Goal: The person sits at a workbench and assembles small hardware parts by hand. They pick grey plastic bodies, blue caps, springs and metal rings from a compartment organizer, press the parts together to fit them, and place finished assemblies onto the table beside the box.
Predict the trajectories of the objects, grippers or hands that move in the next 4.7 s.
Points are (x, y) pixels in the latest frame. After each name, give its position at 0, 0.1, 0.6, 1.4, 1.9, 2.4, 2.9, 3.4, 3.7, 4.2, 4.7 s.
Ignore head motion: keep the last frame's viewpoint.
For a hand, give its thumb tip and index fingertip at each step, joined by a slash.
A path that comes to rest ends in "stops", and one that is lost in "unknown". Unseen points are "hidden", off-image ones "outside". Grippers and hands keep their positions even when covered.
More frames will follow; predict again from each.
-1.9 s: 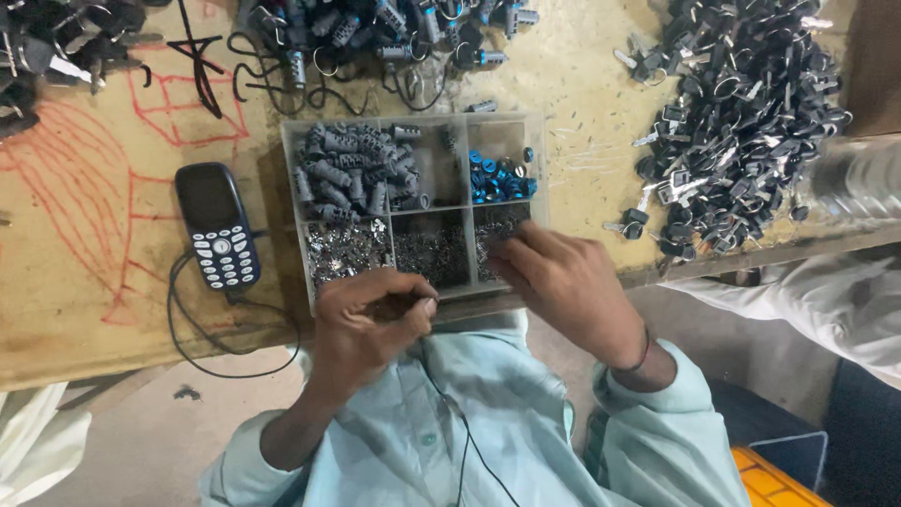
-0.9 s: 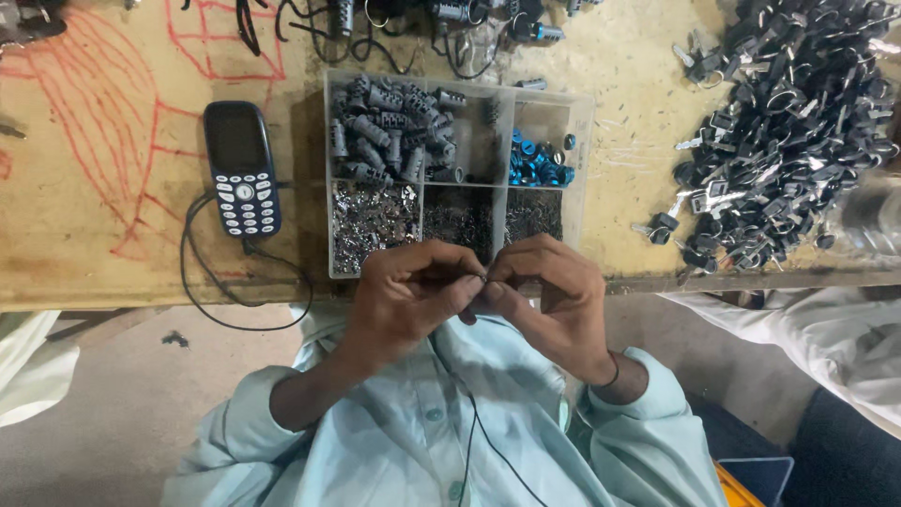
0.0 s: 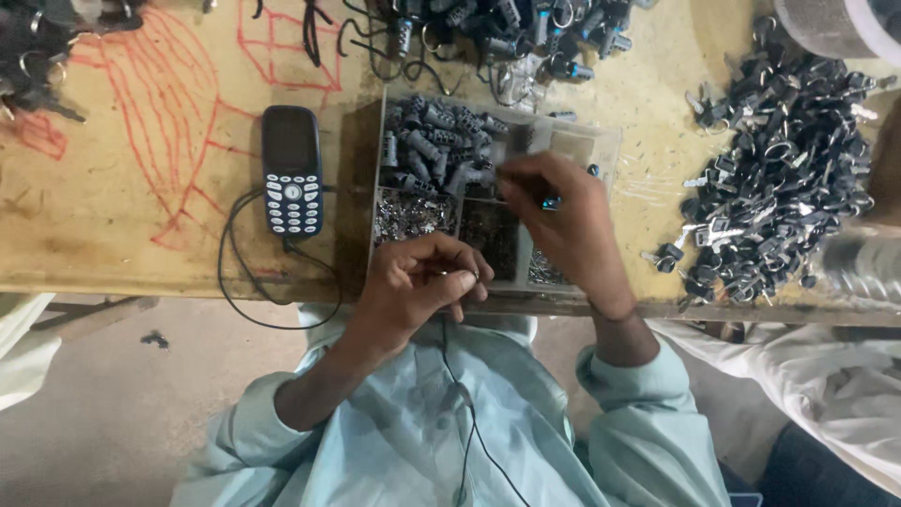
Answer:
grey lock cylinder: (498, 152) (498, 251) (497, 280) (500, 276) (504, 294) (507, 291) (508, 270) (502, 276) (499, 280) (493, 287) (505, 302)
blue lock cap: hidden hidden hidden hidden hidden (563, 174) (532, 273) (501, 297) (500, 295) (498, 292) (506, 304)
black-headed keys on a ring: (664, 256) (664, 256) (664, 256) (664, 256) (664, 256) (664, 256) (664, 256) (664, 256) (664, 256) (679, 253) (558, 305)
tiny metal shutter plate: (474, 277) (482, 270) (493, 289) hidden hidden hidden hidden hidden hidden hidden hidden
left hand: (465, 278)/(472, 273) (474, 271)/(478, 268) (487, 299)/(475, 296) (501, 303)/(488, 281) (493, 302)/(496, 289) (498, 301)/(497, 293) (476, 306)/(504, 280) (484, 322)/(495, 305) (499, 329)/(514, 301) (499, 301)/(509, 276) (492, 308)/(518, 280)
right hand: (500, 183)/(501, 165) (514, 254)/(506, 220) (512, 283)/(500, 263) (511, 280)/(506, 256) (549, 164)/(555, 154) (572, 178)/(575, 168) (541, 290)/(533, 261) (520, 301)/(524, 282) (513, 324)/(509, 290) (709, 257)/(713, 249) (542, 305)/(548, 281)

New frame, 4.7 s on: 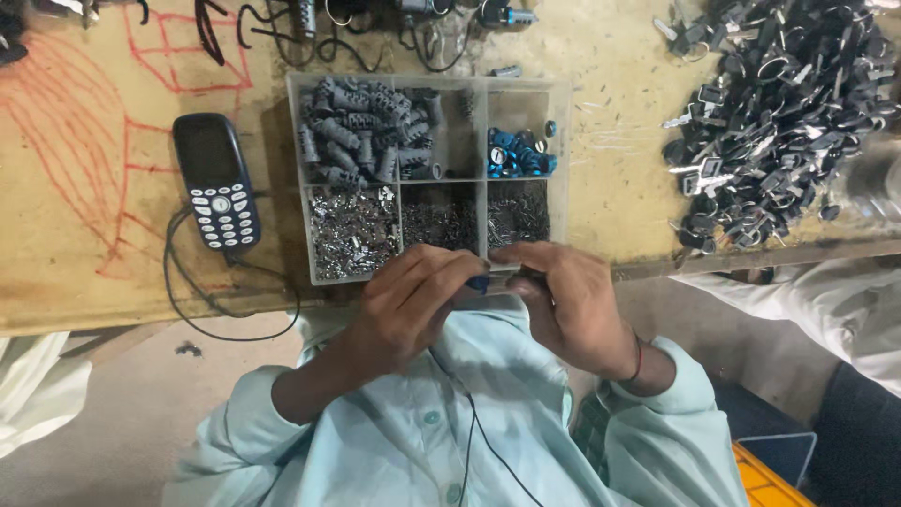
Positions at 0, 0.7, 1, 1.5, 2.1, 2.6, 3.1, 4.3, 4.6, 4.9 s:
grey lock cylinder: (466, 283) (622, 140) (612, 144) stops
blue lock cap: (479, 283) (568, 199) (612, 158) stops
black-headed keys on a ring: (527, 279) (623, 168) (604, 186) stops
tiny metal shutter plate: hidden hidden hidden hidden hidden (400, 250) (442, 259) (467, 256) (424, 238) (419, 241)
left hand: (459, 290)/(476, 259) (396, 256)/(388, 231) (379, 252)/(363, 245) (374, 256)/(360, 254) (378, 241)/(365, 235) (398, 262)/(384, 249) (433, 266)/(437, 256) (458, 259)/(453, 242) (417, 245)/(416, 232) (409, 248)/(409, 237)
right hand: (513, 280)/(513, 255) (619, 197)/(658, 145) (451, 248)/(455, 230) (445, 230)/(445, 212) (464, 240)/(463, 226) (482, 236)/(477, 235) (479, 241)/(475, 231) (483, 261)/(487, 249) (462, 252)/(463, 236) (455, 251)/(455, 232)

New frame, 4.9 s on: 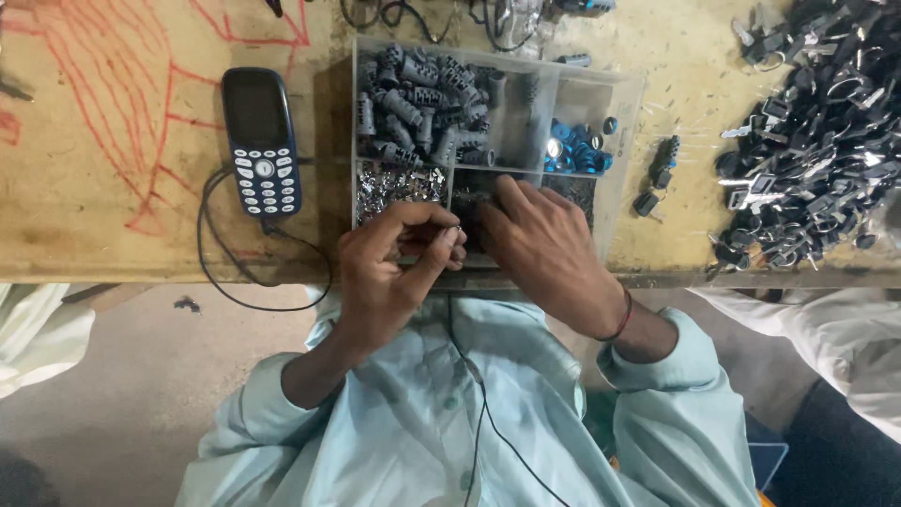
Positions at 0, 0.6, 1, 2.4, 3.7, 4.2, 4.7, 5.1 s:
tiny metal shutter plate: (459, 227) (465, 228) (493, 212) (503, 264) (504, 288) (491, 244) (520, 249) (530, 260)
left hand: (449, 233)/(449, 221) (456, 236)/(458, 222) (478, 227)/(481, 213) (485, 279)/(494, 254) (489, 300)/(490, 282) (485, 250)/(488, 241) (511, 255)/(509, 245) (519, 259)/(521, 251)
right hand: (489, 239)/(492, 221) (479, 242)/(472, 210) (512, 218)/(516, 200) (516, 271)/(526, 257) (519, 287)/(542, 248) (542, 233)/(552, 216) (557, 243)/(562, 234) (541, 267)/(549, 252)

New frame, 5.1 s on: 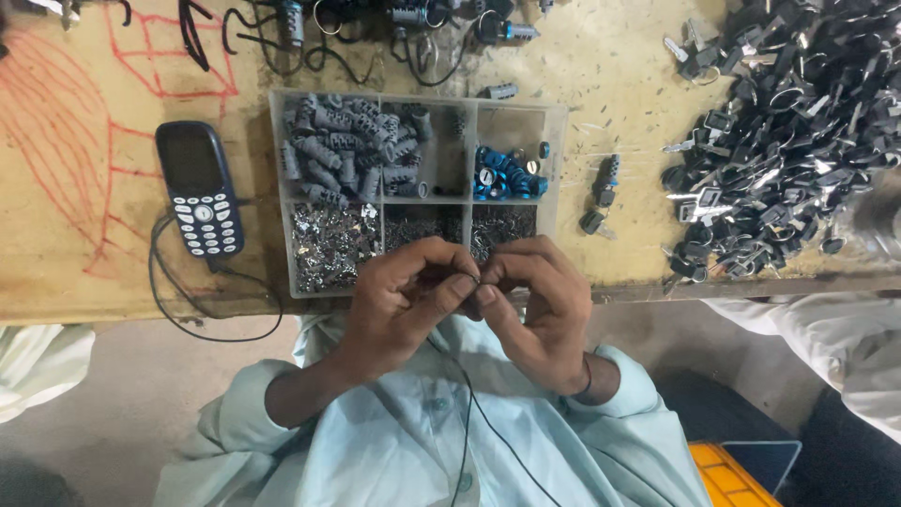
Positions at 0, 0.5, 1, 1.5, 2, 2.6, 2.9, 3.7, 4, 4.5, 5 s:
grey lock cylinder: hidden hidden (434, 128) (467, 272) (453, 278) (448, 281) (446, 271) (461, 288) (453, 284) (439, 277) (455, 270)
blue lock cap: hidden hidden hidden hidden hidden hidden (530, 145) (483, 291) (468, 300) (454, 280) (471, 272)
tiny metal shutter plate: (477, 282) (452, 304) (441, 267) (459, 279) hidden hidden hidden hidden hidden hidden hidden
left hand: (463, 282)/(468, 273) (447, 314)/(452, 302) (434, 273)/(439, 266) (451, 288)/(448, 283) (446, 293)/(435, 289) (440, 290)/(436, 275) (440, 276)/(443, 258) (448, 317)/(455, 303) (454, 325)/(462, 305) (456, 296)/(464, 265) (468, 285)/(481, 254)
right hand: (490, 288)/(497, 272) (461, 311)/(466, 306) (451, 117)/(446, 99) (487, 273)/(468, 251) (495, 282)/(458, 269) (501, 215)/(500, 193) (538, 147)/(555, 140) (494, 295)/(474, 273) (483, 305)/(482, 253) (614, 237)/(640, 214) (599, 233)/(627, 198)

